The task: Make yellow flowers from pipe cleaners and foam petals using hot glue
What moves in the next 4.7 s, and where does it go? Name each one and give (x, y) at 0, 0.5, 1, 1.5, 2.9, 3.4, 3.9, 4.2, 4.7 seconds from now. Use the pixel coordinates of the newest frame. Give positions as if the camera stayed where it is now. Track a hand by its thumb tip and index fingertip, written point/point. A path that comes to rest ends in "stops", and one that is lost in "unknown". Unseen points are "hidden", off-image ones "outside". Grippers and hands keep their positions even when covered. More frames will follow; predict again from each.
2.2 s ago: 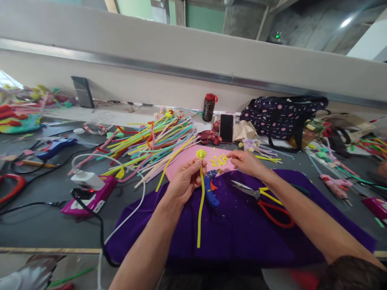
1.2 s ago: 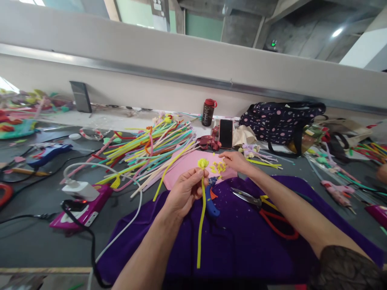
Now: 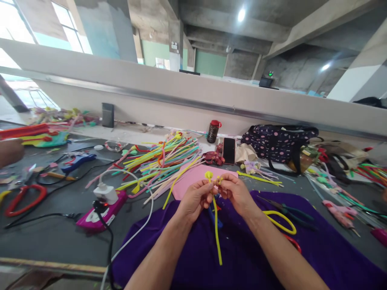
small yellow foam petal: (219, 181) (219, 187) (219, 187) (222, 186) (222, 191) stops
left hand: (213, 183)/(214, 188) (218, 187)/(217, 191) (219, 187)/(216, 192) (217, 187)/(216, 193) (219, 192)/(216, 195) (220, 192)/(216, 196) (221, 192)/(218, 196) stops
right hand: (222, 183)/(221, 182) (221, 190)/(220, 185) (221, 191)/(219, 192) (226, 187)/(222, 184) (224, 192)/(223, 193) (225, 192)/(225, 195) (226, 189)/(223, 193) (224, 193)/(224, 195) (225, 194)/(223, 195)

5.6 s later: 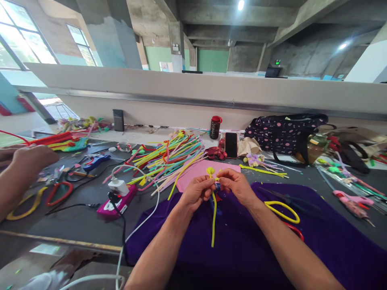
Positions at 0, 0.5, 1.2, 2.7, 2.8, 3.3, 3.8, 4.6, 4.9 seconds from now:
yellow pipe cleaner flower stem: (215, 206) (210, 208) (217, 203) (200, 204) (197, 206) (193, 209) (205, 206) (210, 208) (212, 208)
blue hot glue gun: (216, 197) (216, 197) (216, 197) (212, 196) (212, 194) (218, 189) (237, 181) (234, 190) (236, 188)
small yellow foam petal: (217, 180) (220, 177) (232, 200) hidden hidden hidden (228, 206) stops
left hand: (216, 180)/(214, 186) (215, 179)/(214, 187) (217, 183)/(214, 183) (206, 176)/(201, 182) (206, 177)/(201, 182) (199, 174)/(196, 179) (204, 174)/(202, 181) (208, 176)/(206, 180) (210, 177)/(208, 181)
right hand: (219, 180)/(219, 179) (221, 180)/(222, 180) (236, 200)/(234, 202) (217, 202)/(223, 199) (210, 205)/(221, 199) (221, 192)/(222, 196) (249, 188)/(229, 188) (245, 200)/(228, 198) (244, 198)/(230, 194)

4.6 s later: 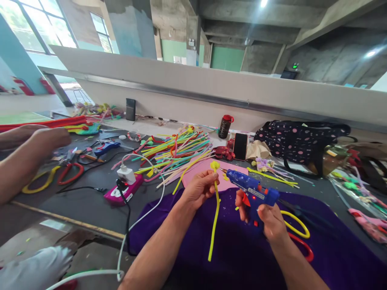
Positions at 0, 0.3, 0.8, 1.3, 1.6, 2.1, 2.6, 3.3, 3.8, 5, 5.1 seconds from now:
yellow pipe cleaner flower stem: (218, 209) (219, 209) (219, 209) (218, 209) (218, 208) (217, 207) (214, 207) (213, 207) (212, 206) (207, 201) (209, 202)
blue hot glue gun: (253, 195) (256, 193) (251, 192) (250, 191) (249, 192) (248, 192) (247, 191) (248, 192) (247, 191) (214, 199) (212, 200)
left hand: (219, 175)/(215, 179) (221, 177)/(217, 180) (220, 176)/(218, 181) (221, 177)/(217, 181) (220, 177)/(217, 181) (219, 175)/(216, 180) (218, 175)/(215, 180) (218, 175)/(215, 181) (218, 175)/(215, 180) (211, 171)/(207, 174) (214, 173)/(210, 176)
right hand: (260, 206)/(239, 201) (258, 204)/(241, 197) (254, 201)/(238, 199) (251, 201)/(237, 201) (249, 201)/(236, 201) (249, 202)/(235, 204) (247, 202)/(235, 206) (249, 201)/(236, 205) (247, 202)/(235, 205) (218, 214)/(221, 204) (213, 216)/(217, 205)

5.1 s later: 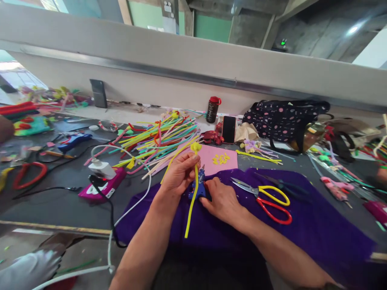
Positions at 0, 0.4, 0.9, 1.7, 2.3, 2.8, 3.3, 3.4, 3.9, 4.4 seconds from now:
yellow pipe cleaner flower stem: (196, 188) (199, 190) (200, 197) (197, 202) (192, 204) (191, 204) (190, 204) (190, 204) (189, 203) (204, 200)
blue hot glue gun: (200, 186) (203, 199) stops
small yellow foam petal: (225, 192) (225, 192) (224, 188) (223, 157) (220, 167) (220, 170) (219, 171) (219, 171) hidden hidden
left hand: (200, 158)/(196, 162) (206, 161)/(201, 166) (210, 165)/(207, 170) (217, 171)/(214, 176) (218, 175)/(216, 181) (218, 176)/(216, 181) (219, 177)/(215, 181) (219, 178)/(214, 181) (218, 175)/(215, 179) (214, 167)/(209, 171)
right hand: (203, 200)/(206, 189) (233, 175)/(229, 176) (229, 186)/(227, 188) (230, 161)/(225, 163) (227, 166)/(223, 170) (226, 170)/(224, 174) (225, 172)/(224, 176) (225, 173)/(224, 176) (232, 165)/(221, 162) (219, 164)/(219, 166)

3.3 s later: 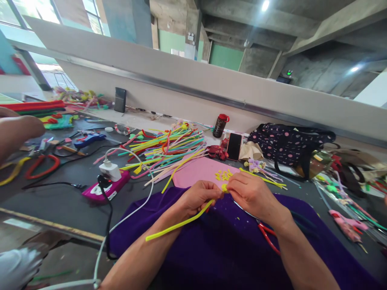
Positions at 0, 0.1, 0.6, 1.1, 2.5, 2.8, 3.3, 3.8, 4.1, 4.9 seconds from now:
yellow pipe cleaner flower stem: (191, 219) (191, 219) (190, 217) (206, 216) (196, 216) (198, 214) (198, 215) (209, 208) (209, 206) (205, 207)
left hand: (223, 194)/(219, 198) (223, 195)/(218, 198) (223, 192)/(219, 196) (220, 183)/(214, 186) (219, 187)/(218, 189) (220, 187)/(217, 189) (218, 183)/(212, 187) (218, 182)/(215, 187) (220, 184)/(217, 188) (222, 186)/(219, 190)
right hand: (230, 190)/(229, 193) (231, 190)/(229, 194) (238, 184)/(228, 179) (225, 180)/(225, 182) (224, 181)/(224, 186) (224, 180)/(225, 187) (241, 168)/(235, 166) (233, 174)/(228, 169) (229, 180)/(228, 171) (224, 184)/(220, 175)

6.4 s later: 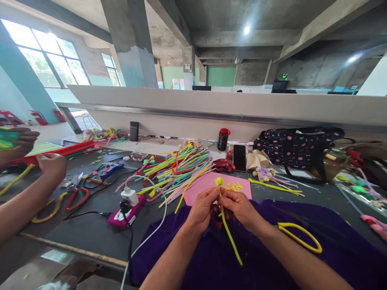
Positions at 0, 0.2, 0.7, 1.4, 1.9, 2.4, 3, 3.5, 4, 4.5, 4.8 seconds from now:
yellow pipe cleaner flower stem: (224, 220) (226, 220) (208, 210) (213, 224) (215, 225) (220, 224) (220, 223) (219, 226) (214, 228) stops
left hand: (220, 190)/(224, 192) (222, 192)/(223, 193) (204, 181)/(206, 183) (216, 188)/(218, 191) (220, 190)/(220, 194) (221, 189)/(221, 196) (222, 190)/(221, 197) (225, 192)/(223, 199) (221, 192)/(220, 197) stops
right hand: (219, 198)/(222, 208) (219, 198)/(223, 208) (231, 228)/(233, 237) (224, 213)/(223, 216) (227, 194)/(226, 192) (228, 190)/(228, 190) (225, 190)/(225, 191) (227, 191)/(228, 196) (230, 191)/(225, 189) (230, 190)/(226, 188) (227, 192)/(223, 188)

